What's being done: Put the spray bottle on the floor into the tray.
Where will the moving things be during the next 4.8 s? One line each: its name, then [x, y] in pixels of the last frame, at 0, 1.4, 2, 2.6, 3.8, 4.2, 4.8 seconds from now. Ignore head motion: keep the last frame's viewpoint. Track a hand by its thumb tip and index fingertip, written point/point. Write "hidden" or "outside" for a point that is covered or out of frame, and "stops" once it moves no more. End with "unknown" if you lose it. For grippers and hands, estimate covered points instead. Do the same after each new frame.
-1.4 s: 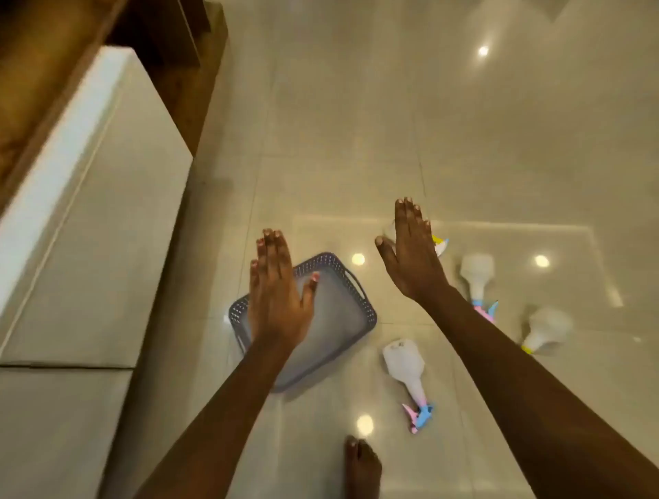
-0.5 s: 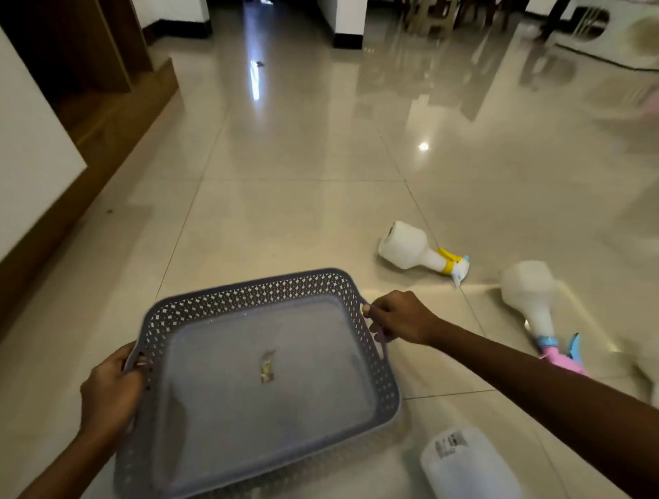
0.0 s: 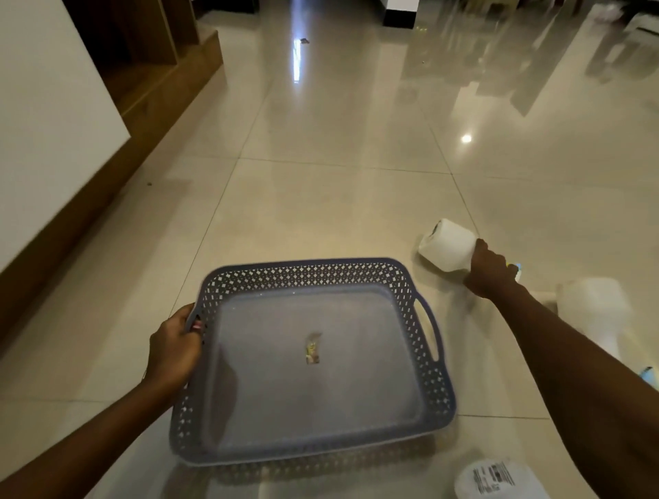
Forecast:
gray plastic tray: [314, 360] [354, 378] [381, 372] [384, 368] [382, 365] [387, 371] [396, 383]
spray bottle with yellow collar and blue nozzle: [460, 250] [279, 302] [314, 302] [314, 302] [314, 302] [314, 302] [331, 310]
spray bottle with pink head and blue trigger: [597, 317] [597, 317] [597, 317] [600, 323] [595, 302] [424, 295] [410, 325]
left hand: [195, 320]/[202, 303] [251, 316]/[253, 312] [266, 320]/[275, 311] [267, 319]/[276, 310] [269, 319]/[276, 309] [276, 320]/[284, 310] [332, 331]/[300, 277]
right hand: [471, 279]/[481, 252] [279, 281]/[267, 282] [544, 277]/[546, 253] [568, 378]/[615, 358] [567, 304]/[561, 295] [426, 268]/[428, 245] [406, 303]/[408, 272]

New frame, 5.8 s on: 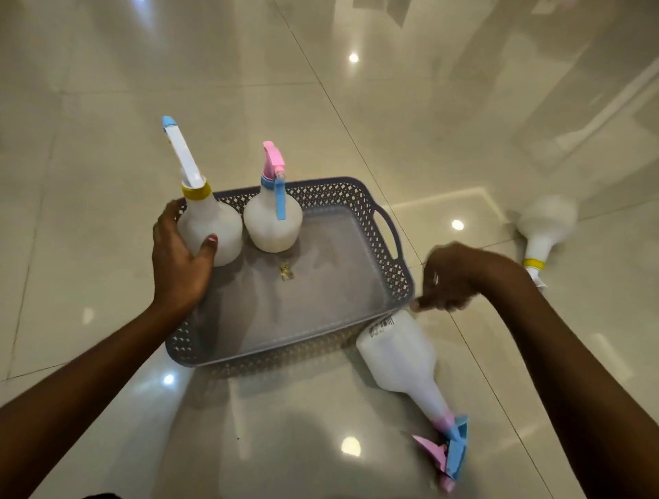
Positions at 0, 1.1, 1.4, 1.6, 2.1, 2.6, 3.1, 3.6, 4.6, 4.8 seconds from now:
gray plastic tray: [290, 276] [291, 275] [291, 274] [292, 274] [311, 267] [360, 267] [379, 269] [380, 269] [398, 279] [401, 281]
spray bottle with yellow collar and blue nozzle: [208, 222] [343, 213] stops
spray bottle with blue head and pink trigger: [407, 365] [335, 228] [328, 217] [326, 215] [347, 210] [469, 218] stops
spray bottle with yellow collar and white nozzle: [546, 228] [546, 228] [546, 228] [546, 228] [546, 228] [546, 228] [545, 229] [546, 234] [371, 283] [362, 286]
left hand: [213, 237]/[178, 200] [197, 288]/[155, 235] [197, 283]/[158, 231] [182, 280]/[159, 231] [220, 264]/[193, 219] [282, 253]/[264, 210] [304, 247]/[287, 204] [305, 247]/[287, 204] [314, 258]/[298, 215] [319, 259]/[303, 216]
right hand: [412, 308]/[436, 305] [324, 209]/[334, 220] [331, 193]/[331, 201] [349, 193]/[349, 198] [363, 235]/[363, 197] [518, 243]/[498, 223] [519, 279]/[506, 261] [510, 270]/[505, 252] [373, 269]/[368, 241] [359, 268]/[357, 242]

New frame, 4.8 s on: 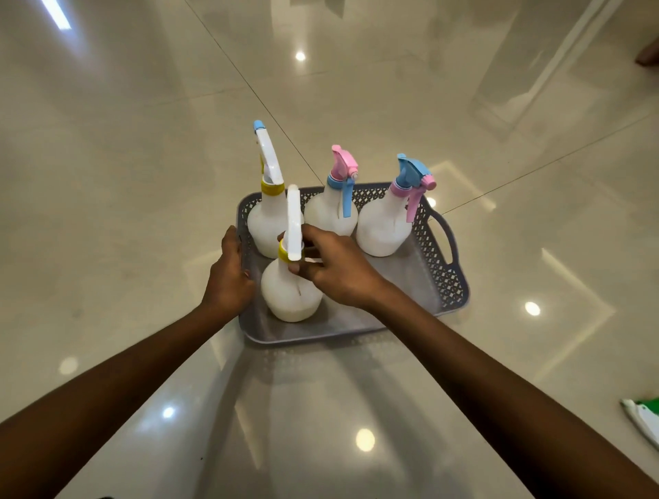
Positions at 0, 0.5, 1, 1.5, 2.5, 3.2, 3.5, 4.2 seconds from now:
gray plastic tray: [350, 270] [343, 272] [395, 280] [460, 302] [478, 310] [494, 306] [509, 316] [529, 332]
spray bottle with yellow collar and white nozzle: [291, 283] [468, 305] stops
spray bottle with green collar: hidden outside outside outside [500, 316] [521, 343] stops
left hand: [260, 264]/[236, 224] [253, 269]/[237, 225] [311, 263]/[299, 217] [386, 268]/[373, 220] [409, 266]/[397, 223] [422, 267]/[414, 228] [441, 272]/[432, 235] [454, 283]/[451, 244]
right hand: [289, 266]/[286, 240] [452, 283]/[439, 272] outside/[654, 378] outside [515, 307]/[546, 259] outside outside outside

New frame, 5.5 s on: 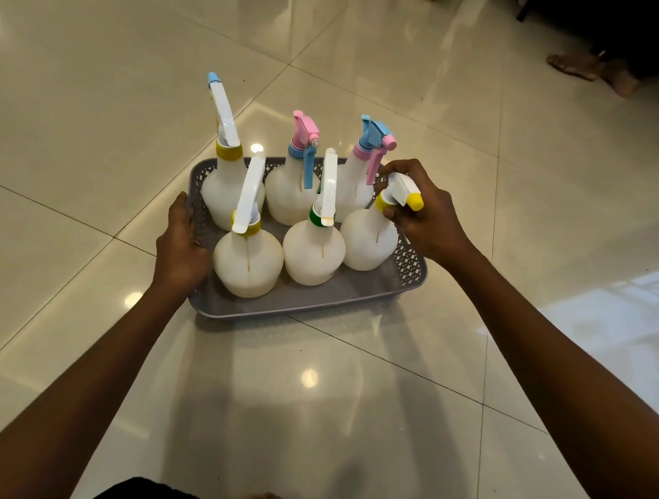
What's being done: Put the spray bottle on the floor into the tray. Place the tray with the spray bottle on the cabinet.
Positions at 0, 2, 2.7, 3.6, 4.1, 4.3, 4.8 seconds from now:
gray plastic tray: [304, 239] [21, 96] hidden hidden hidden hidden hidden
left hand: [211, 229]/[184, 191] outside unknown

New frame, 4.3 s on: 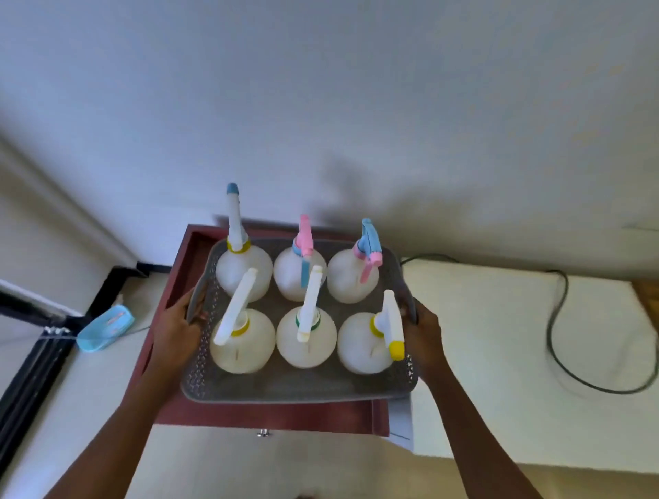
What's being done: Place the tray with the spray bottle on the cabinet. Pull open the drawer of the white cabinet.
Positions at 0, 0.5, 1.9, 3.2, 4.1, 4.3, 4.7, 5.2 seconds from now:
gray plastic tray: [303, 321] [261, 335] outside stops
white drawer: outside outside outside [523, 464] outside outside outside outside
left hand: [206, 319]/[209, 284] [195, 332]/[192, 304] [474, 453]/[483, 422] [513, 435]/[513, 411] outside outside outside outside
right hand: [394, 310]/[391, 306] [352, 308]/[350, 298] [498, 468]/[488, 436] [494, 445]/[458, 431] outside outside outside outside

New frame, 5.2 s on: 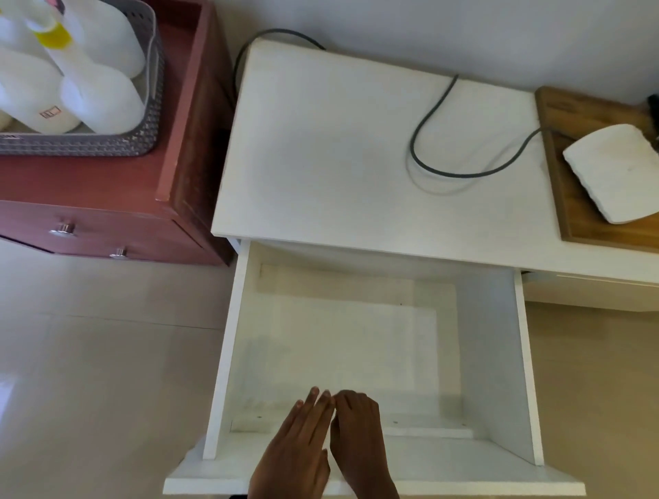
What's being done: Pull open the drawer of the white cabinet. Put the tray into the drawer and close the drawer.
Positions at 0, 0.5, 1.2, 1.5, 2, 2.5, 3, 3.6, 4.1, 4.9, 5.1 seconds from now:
gray plastic tray: [72, 113] [72, 113] [72, 113] [46, 92] [24, 79] [52, 75] [320, 207] [408, 352] [378, 361] [354, 338] [353, 337]
white drawer: [373, 365] [347, 318] stops
left hand: [310, 463]/[317, 406] [268, 348]/[254, 303] outside outside outside outside [224, 292]/[167, 276] [338, 432]/[301, 420] [320, 434]/[285, 429] [302, 388]/[279, 380] [301, 389]/[277, 382]
right hand: [345, 435]/[328, 421] [298, 336]/[275, 314] [134, 63]/[150, 69] [151, 83]/[158, 84] [153, 67]/[146, 63] [221, 77]/[211, 53] [459, 214]/[457, 174] [528, 372]/[535, 340] [474, 374]/[478, 353] [427, 357]/[423, 357] [423, 358]/[421, 355]

